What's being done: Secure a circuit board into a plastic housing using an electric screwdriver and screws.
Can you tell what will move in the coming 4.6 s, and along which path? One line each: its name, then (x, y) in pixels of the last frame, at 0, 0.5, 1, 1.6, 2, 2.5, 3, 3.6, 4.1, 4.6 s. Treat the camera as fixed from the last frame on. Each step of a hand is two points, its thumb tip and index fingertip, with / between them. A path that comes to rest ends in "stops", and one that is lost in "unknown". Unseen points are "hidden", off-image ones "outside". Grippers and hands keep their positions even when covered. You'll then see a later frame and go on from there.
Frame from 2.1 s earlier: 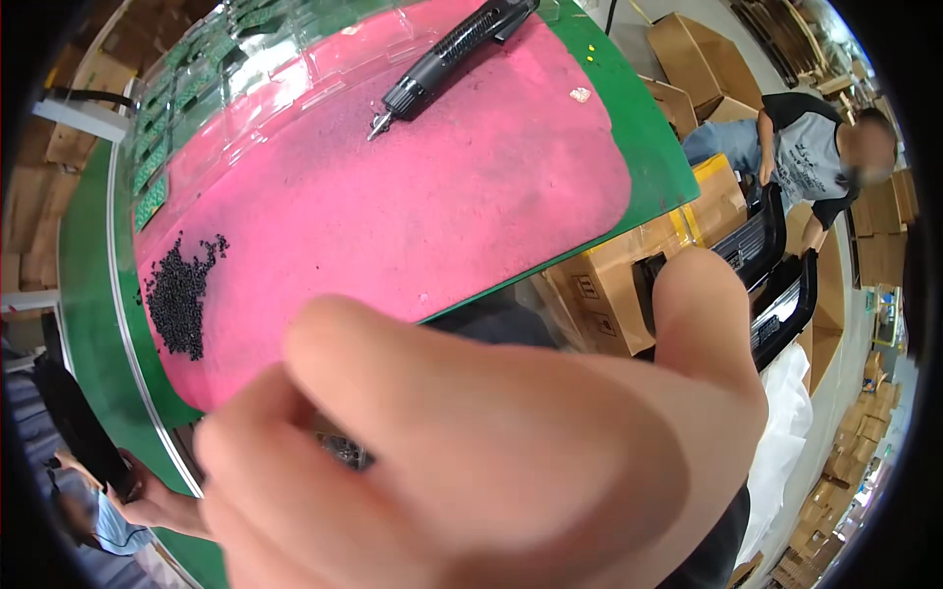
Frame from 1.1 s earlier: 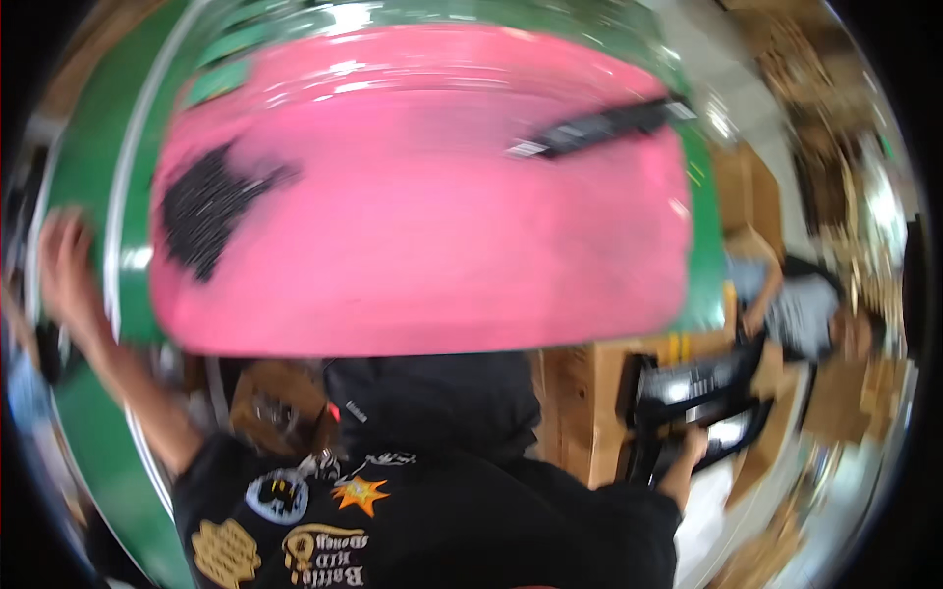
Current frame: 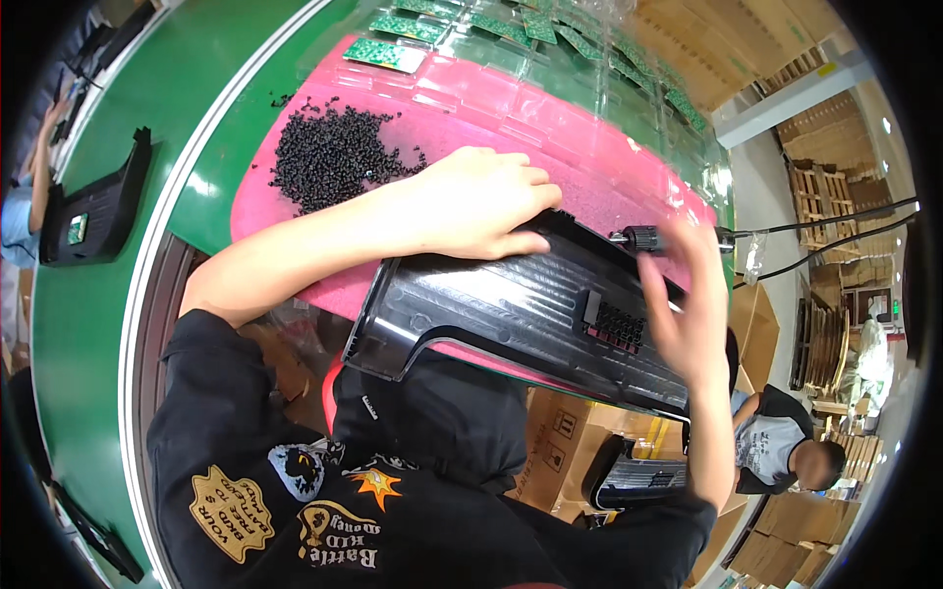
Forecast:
black plastic housing: (530, 312) (528, 287) (523, 294) (524, 322) stops
green circuit board: hidden (542, 21) (579, 20) (617, 240) (560, 257) (588, 273) (615, 287) (590, 316) (585, 295) (585, 291)
left hand: (541, 237)/(539, 201) (518, 197)/(512, 182) (507, 196)/(501, 176) (563, 230)/(627, 191) (523, 276)/(560, 221) (542, 289)/(574, 249) (622, 269)/(578, 292) (531, 304)/(571, 272) (529, 290)/(565, 251) (521, 293)/(571, 241)
right hand: (643, 267)/(659, 224) (519, 40)/(531, 25) (566, 23)/(576, 10) (643, 298)/(677, 227) (623, 314)/(653, 261) (631, 306)/(656, 249) (671, 296)/(637, 311) (616, 365)/(638, 316) (614, 338)/(632, 294) (651, 307)/(678, 258)

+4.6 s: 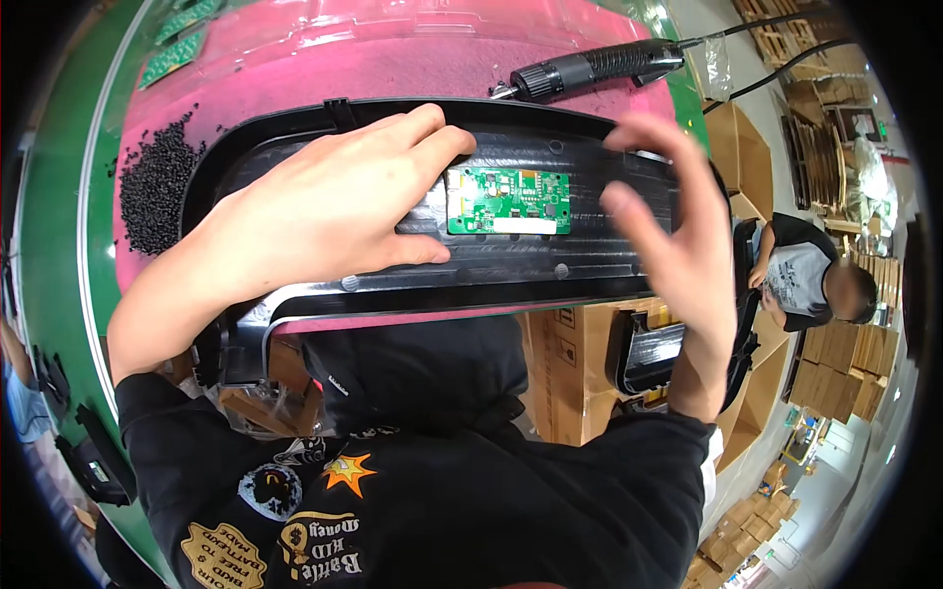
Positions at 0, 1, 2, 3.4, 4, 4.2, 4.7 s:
black electric screwdriver: (597, 68) (688, 65) (724, 314) (679, 309) (754, 231) (750, 181) (725, 142)
left hand: (426, 238)/(463, 144) (476, 232)/(468, 171) (452, 179)/(466, 167) (450, 222)/(460, 195) (435, 190)/(436, 175) (443, 215)/(434, 194) (424, 224)/(416, 206)

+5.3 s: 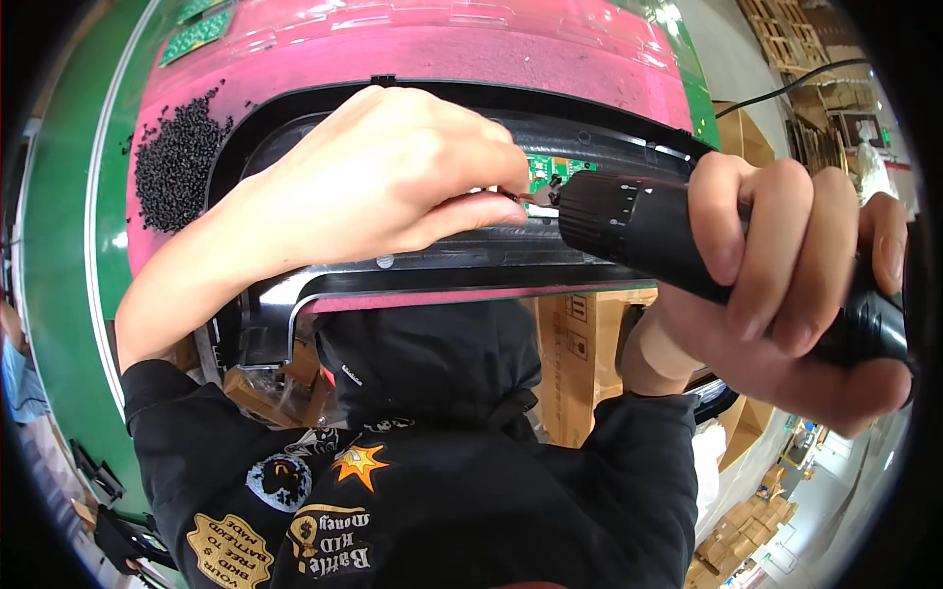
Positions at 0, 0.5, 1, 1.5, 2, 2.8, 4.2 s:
black electric screwdriver: (715, 250) (714, 217) (703, 107) (696, 101) (718, 212) (706, 185) (720, 291)
left hand: (483, 212)/(496, 183) (478, 193)/(481, 170) (469, 167)/(435, 154) (464, 166)/(451, 144) (500, 199)/(502, 158) (494, 149)/(462, 137) (494, 242)/(505, 201)
right hand: (856, 446)/(894, 274) (880, 399)/(874, 152) (727, 65)/(634, 14) (746, 68)/(639, 10) (883, 379)/(880, 211) (793, 224)/(664, 97) (841, 456)/(865, 314)

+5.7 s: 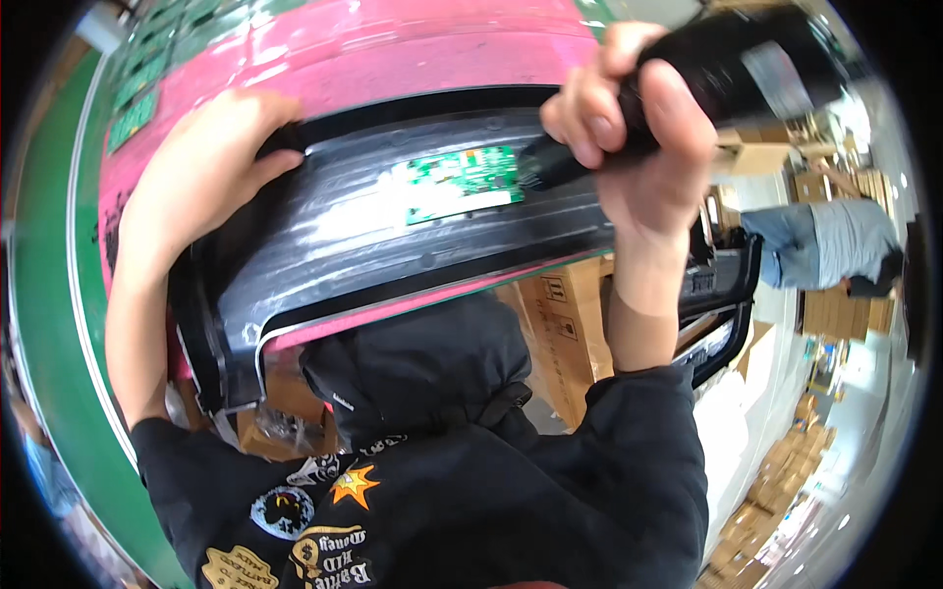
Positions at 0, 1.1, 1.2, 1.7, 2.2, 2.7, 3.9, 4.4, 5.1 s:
black plastic housing: (413, 228) (57, 334) (50, 337) (39, 332) (39, 393) stops
black plastic housing: (722, 277) (666, 281) (668, 280) (694, 271) (788, 162) (409, 226) (420, 252) stops
black electric screwdriver: (685, 96) (525, 57) stops
green circuit board: (464, 183) hidden hidden hidden (61, 439) stops
green circuit board: hidden hidden hidden hidden hidden hidden (213, 33) (347, 84) (469, 187)
left hand: (277, 157)/(284, 119) (31, 362)/(23, 351) (39, 376)/(33, 362) (38, 387)/(40, 368) (39, 237)/(27, 210) (316, 179)/(316, 137) (207, 86)/(181, 22) (304, 92)/(340, 58) (405, 232)/(410, 161)
right hand: (669, 73)/(606, 53) (704, 246)/(694, 258) (696, 246)/(691, 265) (695, 240)/(695, 253) (747, 254)/(749, 254) (585, 254)/(597, 230) (247, 22)/(238, 16) (497, 105)/(444, 12) (526, 214)/(519, 147)

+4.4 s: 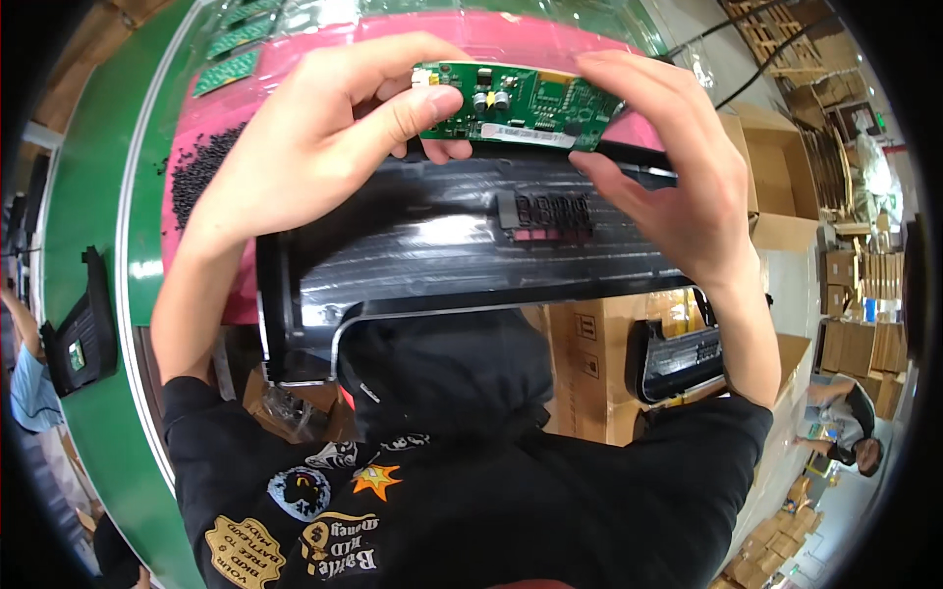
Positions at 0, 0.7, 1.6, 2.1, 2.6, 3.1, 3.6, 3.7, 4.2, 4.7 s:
black electric screwdriver: (660, 63) (660, 63) (660, 63) (658, 60) (704, 149) (715, 208) (696, 194) (700, 201) (689, 193) (737, 195)
green circuit board: (516, 106) (563, 215) (557, 227) stops
left hand: (457, 98)/(482, 76) (493, 244)/(508, 181) (491, 250)/(516, 172) (495, 220)/(505, 170) (539, 231)/(545, 192) (524, 213)/(528, 191) (517, 196)/(533, 172) (509, 181)/(522, 162) (507, 206)/(515, 178) (501, 181)/(508, 169)
right hand: (602, 150)/(586, 65) (599, 251)/(603, 189) (639, 173)/(659, 105) (669, 20)/(643, 22) (833, 99)/(764, 49) (898, 286)/(859, 159) (880, 256)/(822, 124) (880, 258)/(813, 131) (855, 255)/(794, 143) (828, 192)/(780, 129)

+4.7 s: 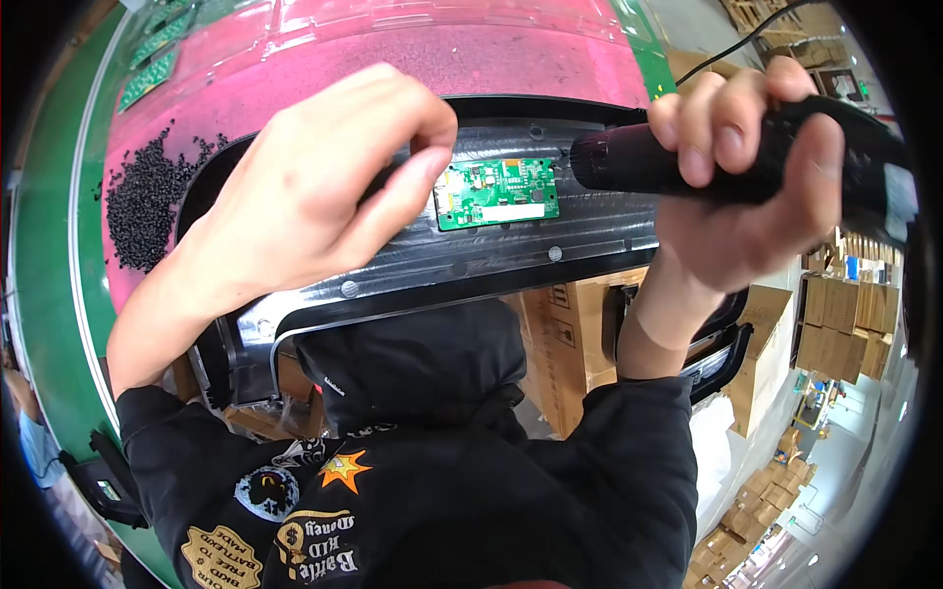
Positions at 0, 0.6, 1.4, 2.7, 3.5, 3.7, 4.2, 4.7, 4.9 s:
black electric screwdriver: (729, 162) (705, 121) (691, 186) (596, 116) (563, 78) (552, 68) (602, 157) (645, 189) (654, 197)
left hand: (419, 156)/(424, 141) (427, 223)/(428, 209) (446, 224)/(449, 198) (418, 102)/(422, 90) (412, 162)/(386, 143) (408, 165)/(384, 151) (439, 193)/(421, 162) (448, 195)/(441, 164) (440, 184)/(445, 147)
right hand: (844, 164)/(783, 78) (750, 82)/(698, 46) (898, 277)/(861, 144) (823, 161)/(683, 3) (649, 31)/outside (610, 18)/outside (888, 224)/(807, 61) (892, 356)/(881, 180) (892, 348)/(878, 174)

